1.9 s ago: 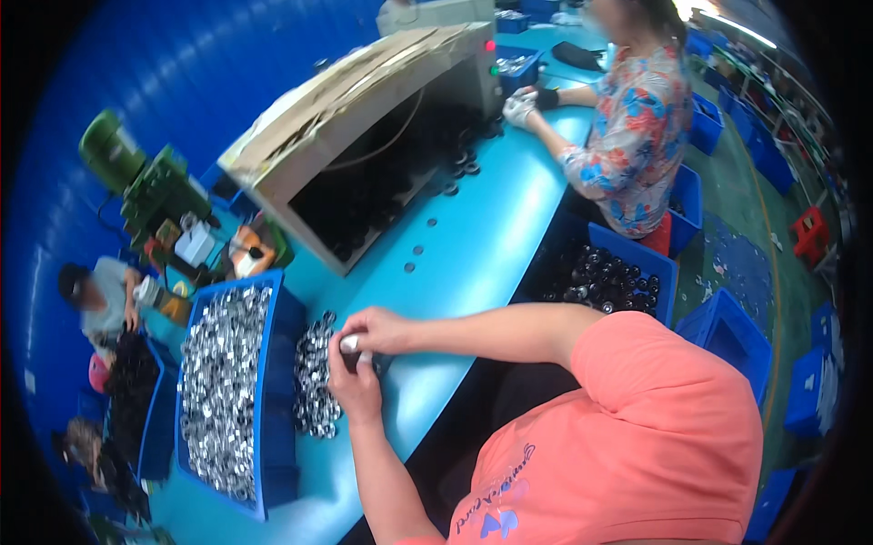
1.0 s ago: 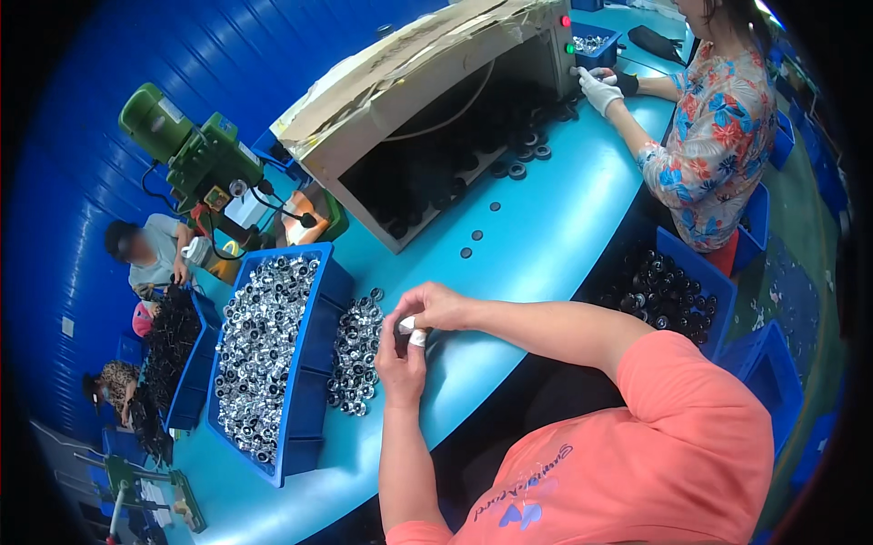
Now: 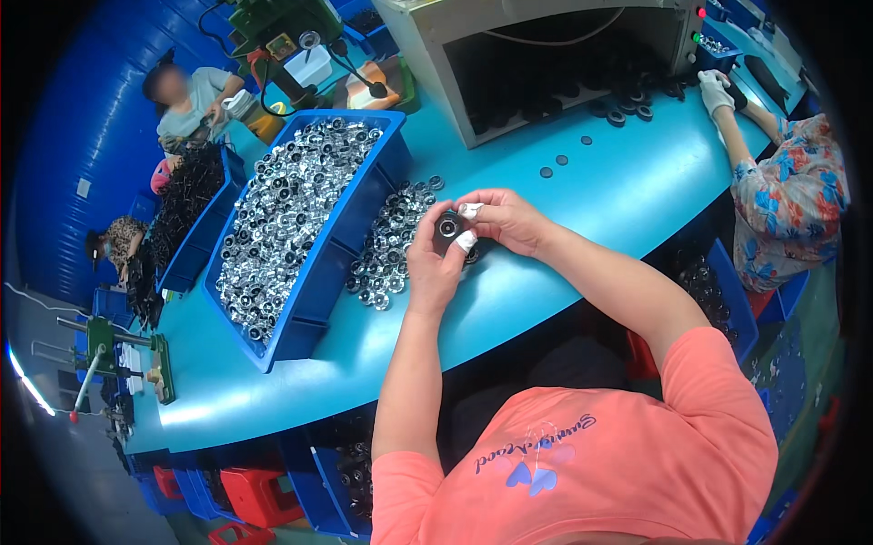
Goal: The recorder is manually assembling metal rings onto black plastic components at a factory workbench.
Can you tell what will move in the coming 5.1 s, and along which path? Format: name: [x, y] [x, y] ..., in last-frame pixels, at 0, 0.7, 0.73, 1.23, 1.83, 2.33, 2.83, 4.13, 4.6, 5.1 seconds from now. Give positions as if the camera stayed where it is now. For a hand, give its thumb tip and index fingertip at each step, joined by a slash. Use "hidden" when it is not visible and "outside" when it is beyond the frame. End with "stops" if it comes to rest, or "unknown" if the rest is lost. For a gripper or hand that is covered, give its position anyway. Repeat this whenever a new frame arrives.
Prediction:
left hand: [469, 236]/[449, 205] [449, 231]/[450, 216] [449, 230]/[450, 215] [458, 231]/[446, 205] [458, 233]/[450, 206] [447, 229]/[446, 208] [442, 227]/[441, 205] [465, 238]/[447, 208] [466, 240]/[450, 214] [458, 252]/[439, 227]
right hand: [464, 210]/[452, 209] [460, 224]/[456, 210] [460, 225]/[455, 210] [461, 221]/[454, 203] [465, 225]/[459, 207] [457, 225]/[447, 222] [457, 222]/[442, 215] [462, 214]/[452, 219] [460, 211]/[456, 227] [457, 209]/[450, 223]

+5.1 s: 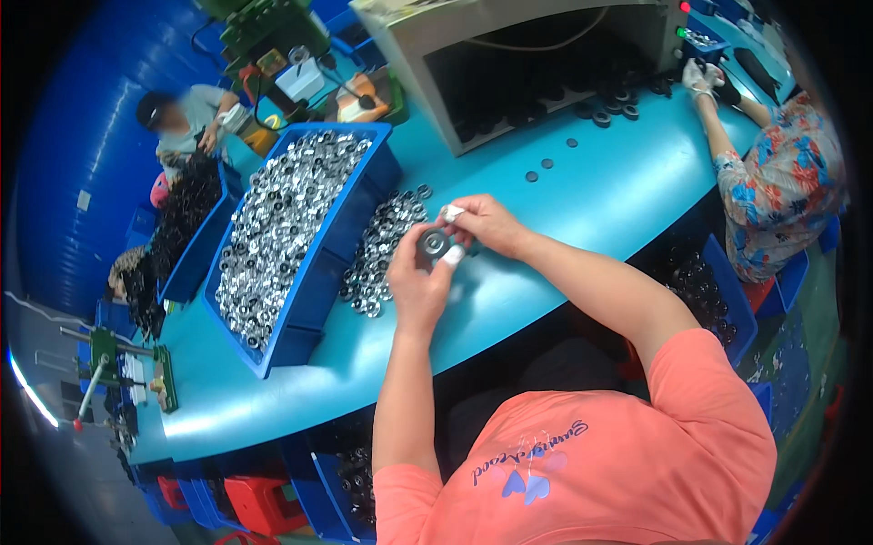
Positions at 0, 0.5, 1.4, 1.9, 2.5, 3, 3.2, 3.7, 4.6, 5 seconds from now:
black wheel with chrome hub: [435, 244] [374, 484] hidden hidden hidden hidden hidden hidden hidden hidden
left hand: [446, 258]/[426, 234] [382, 381]/[362, 362] [571, 295]/[579, 286] [564, 289]/[575, 278] [560, 289]/[573, 278] [566, 286]/[577, 276] [568, 287]/[576, 279] [561, 283]/[569, 275] [553, 275]/[548, 274] [551, 272]/[547, 270]
right hand: [444, 216]/[438, 230] [503, 215]/[490, 207] [477, 109]/[471, 99] [440, 60]/[441, 47] [431, 65]/[431, 48] [430, 75]/[429, 53] [425, 79]/[424, 56] [496, 113]/[492, 102] [541, 122]/[536, 114] [544, 116]/[539, 110]

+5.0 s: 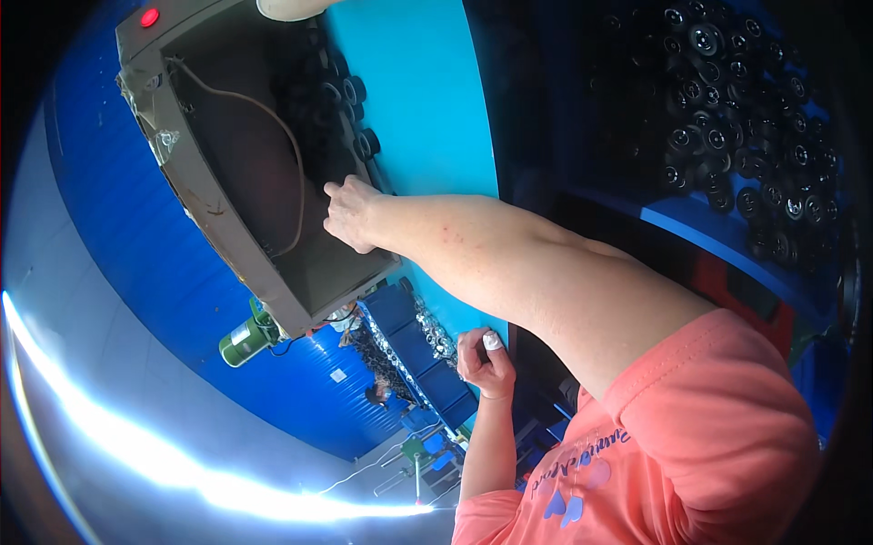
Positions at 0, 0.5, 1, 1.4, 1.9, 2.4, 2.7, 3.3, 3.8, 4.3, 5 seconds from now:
black rubber tire ring: hidden hidden hidden [363, 222] [367, 226] [359, 223] [362, 222] [368, 226] [382, 231] stops
black rubber tire ring: [406, 285] [406, 285] [406, 285] [406, 285] [406, 285] [409, 280] [409, 277] [409, 271] [409, 264] hidden hidden
left hand: [487, 335]/[486, 332] [486, 334]/[486, 332] [492, 326]/[493, 327] [496, 323]/[494, 325] [428, 300]/[416, 294] [413, 283]/[407, 274] [403, 280]/[391, 264] [412, 281]/[402, 271] [472, 294]/[465, 288] [428, 263]/[393, 258] [403, 258]/[391, 249]
right hand: [361, 232]/[358, 225] [361, 227]/[359, 220] [368, 217]/[360, 210] [375, 231]/[364, 222] [378, 226]/[367, 222] [368, 228]/[358, 221] [369, 226]/[357, 219] [377, 226]/[365, 220] [393, 236]/[377, 230] [401, 233]/[383, 228] [397, 231]/[382, 225]

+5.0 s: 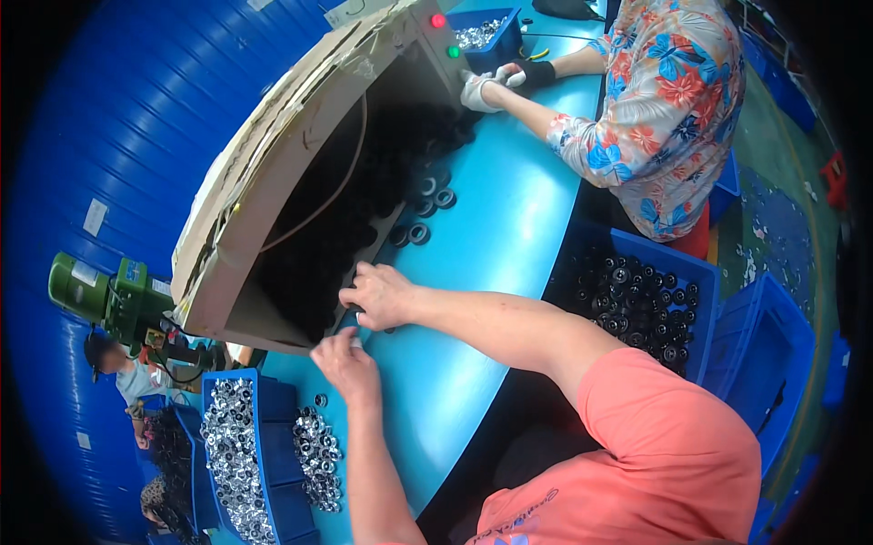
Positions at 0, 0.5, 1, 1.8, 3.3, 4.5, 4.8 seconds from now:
left hand: [350, 342]/[348, 326] [365, 372]/[358, 358] [375, 380]/[373, 368] [362, 380]/[348, 367] [295, 330]/[284, 335] [425, 386]/[422, 386] [428, 388]/[424, 385]
right hand: [365, 314]/[355, 302] [367, 315]/[354, 302] [370, 317]/[354, 305] [370, 317]/[357, 306] [367, 315]/[356, 305] [323, 322]/[313, 311] [284, 302]/[272, 292]

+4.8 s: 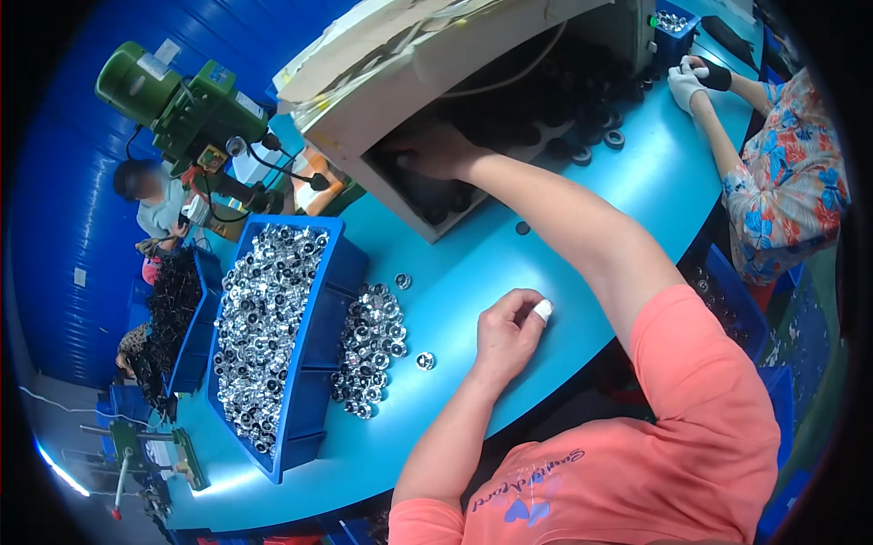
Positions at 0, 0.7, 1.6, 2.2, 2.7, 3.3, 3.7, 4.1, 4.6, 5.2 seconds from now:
black rubber tire ring: hidden hidden [450, 193] [448, 241] [412, 306] [413, 301] [417, 300] [357, 320] [468, 327] [455, 323]
left hand: [544, 309]/[540, 305] [543, 307]/[537, 303] [540, 311]/[535, 308] [468, 290]/[436, 267] [432, 312]/[408, 283] [432, 309]/[405, 279] [435, 307]/[408, 280] [356, 313]/[348, 294] [465, 327]/[466, 314] [454, 318]/[456, 310]
right hand: [400, 160]/[388, 146] [496, 213]/[479, 199] [461, 212]/[445, 189] [447, 243]/[432, 232] [422, 301]/[410, 296] [424, 283]/[412, 288] [421, 283]/[412, 287] [424, 278]/[421, 277] [564, 112]/[563, 125] [578, 125]/[573, 124]

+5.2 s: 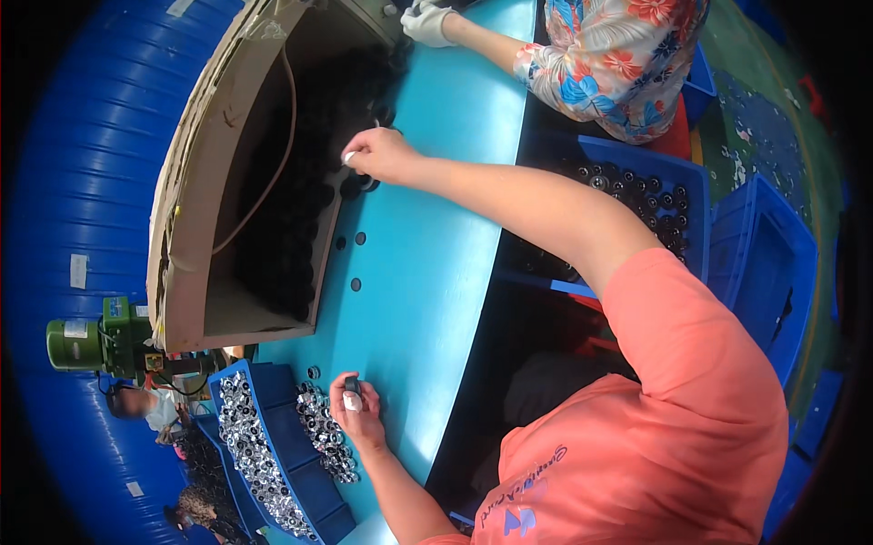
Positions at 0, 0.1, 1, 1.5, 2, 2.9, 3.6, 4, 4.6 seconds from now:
right hand: [345, 161]/[346, 161] [330, 165]/[330, 161] [367, 235]/[363, 232] [367, 236]/[362, 232] [345, 197]/[358, 191] [348, 280]/[343, 273] [359, 301]/[356, 295] stops

